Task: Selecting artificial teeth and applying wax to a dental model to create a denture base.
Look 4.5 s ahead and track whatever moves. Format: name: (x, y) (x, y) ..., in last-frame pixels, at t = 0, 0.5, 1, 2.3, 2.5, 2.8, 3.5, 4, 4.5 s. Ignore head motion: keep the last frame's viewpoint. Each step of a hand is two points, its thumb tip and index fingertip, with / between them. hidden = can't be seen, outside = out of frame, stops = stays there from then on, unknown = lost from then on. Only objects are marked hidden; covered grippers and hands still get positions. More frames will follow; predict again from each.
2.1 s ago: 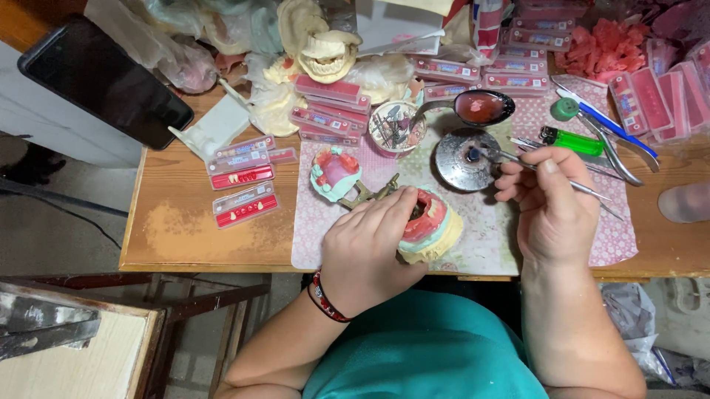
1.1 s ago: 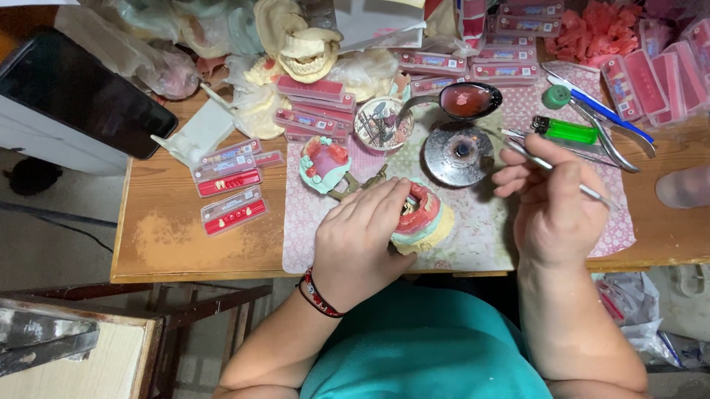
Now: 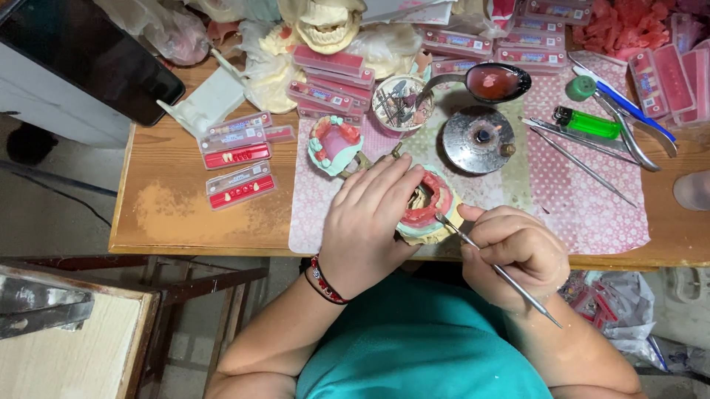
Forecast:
metal wax knife: (497, 269) (492, 270) (489, 270) (476, 268) (474, 268) (470, 267) (465, 263) (530, 245) (531, 243)
left hand: (421, 230)/(421, 171) (439, 235)/(419, 174) (442, 242)/(425, 203) (437, 231)/(425, 201) (437, 233)/(426, 201) (429, 240)/(422, 201) (436, 236)/(423, 198) (430, 213)/(431, 203) (420, 222)/(420, 219)
right hand: (463, 243)/(491, 262) (459, 249)/(484, 264) (457, 248)/(482, 262) (450, 245)/(474, 261) (450, 243)/(473, 262) (445, 244)/(467, 263) (437, 243)/(446, 260) (509, 234)/(533, 241) (510, 233)/(532, 237)

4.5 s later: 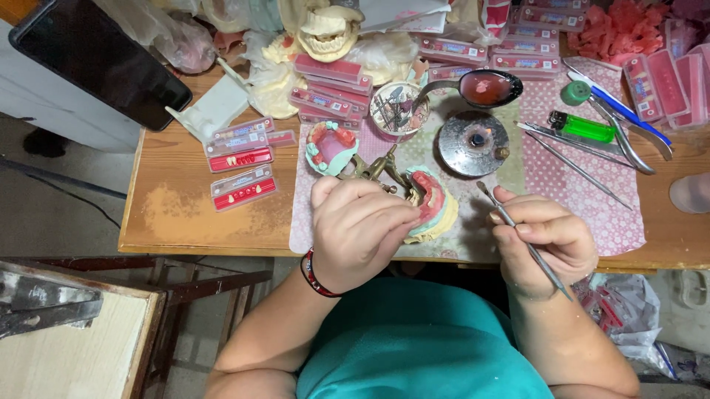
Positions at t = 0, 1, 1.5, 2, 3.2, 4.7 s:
metal wax knife: (525, 241) (560, 154) (561, 152) (558, 151) (548, 153) (491, 244)
left hand: (413, 218)/(414, 215) (469, 75)/(489, 72) (519, 66)/(488, 48) (485, 82)/(493, 65) (398, 239)/(407, 199) (419, 228)/(419, 180)
right hand: (504, 231)/(525, 235) (538, 147)/(539, 135) (543, 145)/(537, 134) (554, 140)/(537, 134) (562, 140)/(531, 133) (473, 231)/(496, 245)

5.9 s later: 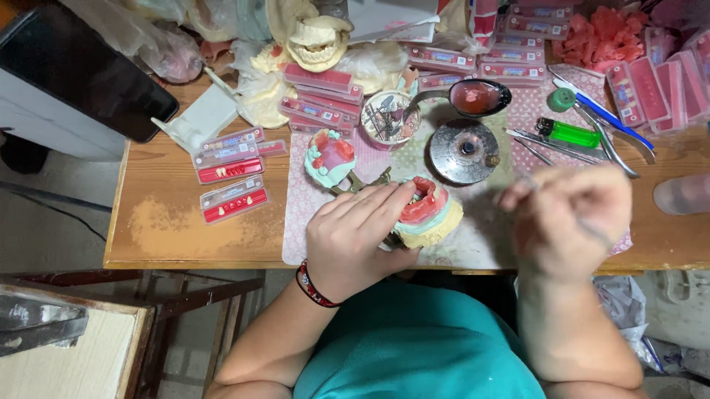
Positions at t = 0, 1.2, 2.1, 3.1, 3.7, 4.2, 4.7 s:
metal wax knife: (560, 211) (523, 217) (488, 251) (502, 248) (520, 243) (559, 131) (561, 138)
right hand: (540, 194)/(559, 192) (530, 215)/(517, 205) (484, 254)/(477, 241) (500, 248)/(485, 241) (521, 239)/(502, 235) (574, 123)/(556, 119) (585, 135)/(561, 130)

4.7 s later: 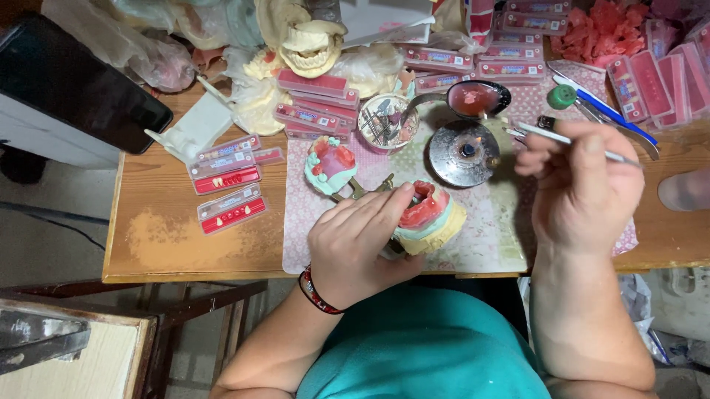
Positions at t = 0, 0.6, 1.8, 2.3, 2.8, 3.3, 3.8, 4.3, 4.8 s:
metal wax knife: (564, 140) (516, 243) (585, 140) (584, 146) (562, 166) (550, 177) (537, 166) stops
right hand: (589, 137)/(563, 131) (532, 247)/(512, 240) (599, 137)/(581, 134) (588, 142)/(576, 134) (555, 172)/(562, 165) (539, 177)/(536, 171) (528, 178)/(544, 199) (492, 198)/(498, 192) (492, 197)/(496, 191)

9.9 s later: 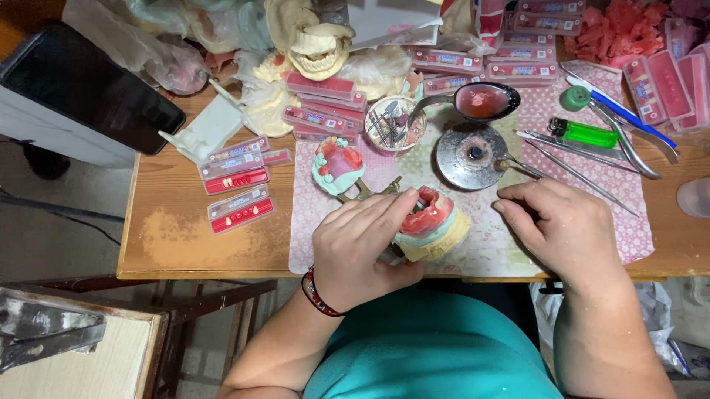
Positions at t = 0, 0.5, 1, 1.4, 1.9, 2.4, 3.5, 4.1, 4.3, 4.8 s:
articulator with dental models and pink wax: (385, 194) (385, 194) (385, 193) (379, 193) (377, 192) (374, 204) stops
left hand: (416, 250)/(414, 195) (415, 250)/(415, 195) (412, 248)/(412, 194) (397, 246)/(406, 199) (380, 259)/(399, 200) (333, 268)/(316, 212) (224, 191)/(223, 184) (226, 189)/(226, 184) (225, 186)/(225, 184) (302, 216)/(304, 217)
right hand: (499, 202)/(503, 197) (498, 203)/(503, 197) (479, 241)/(472, 205) (440, 245)/(439, 183) (426, 265)/(420, 185) (430, 271)/(418, 190) (429, 275)/(419, 192) (427, 275)/(417, 192) (428, 276)/(418, 193) (424, 272)/(418, 193)

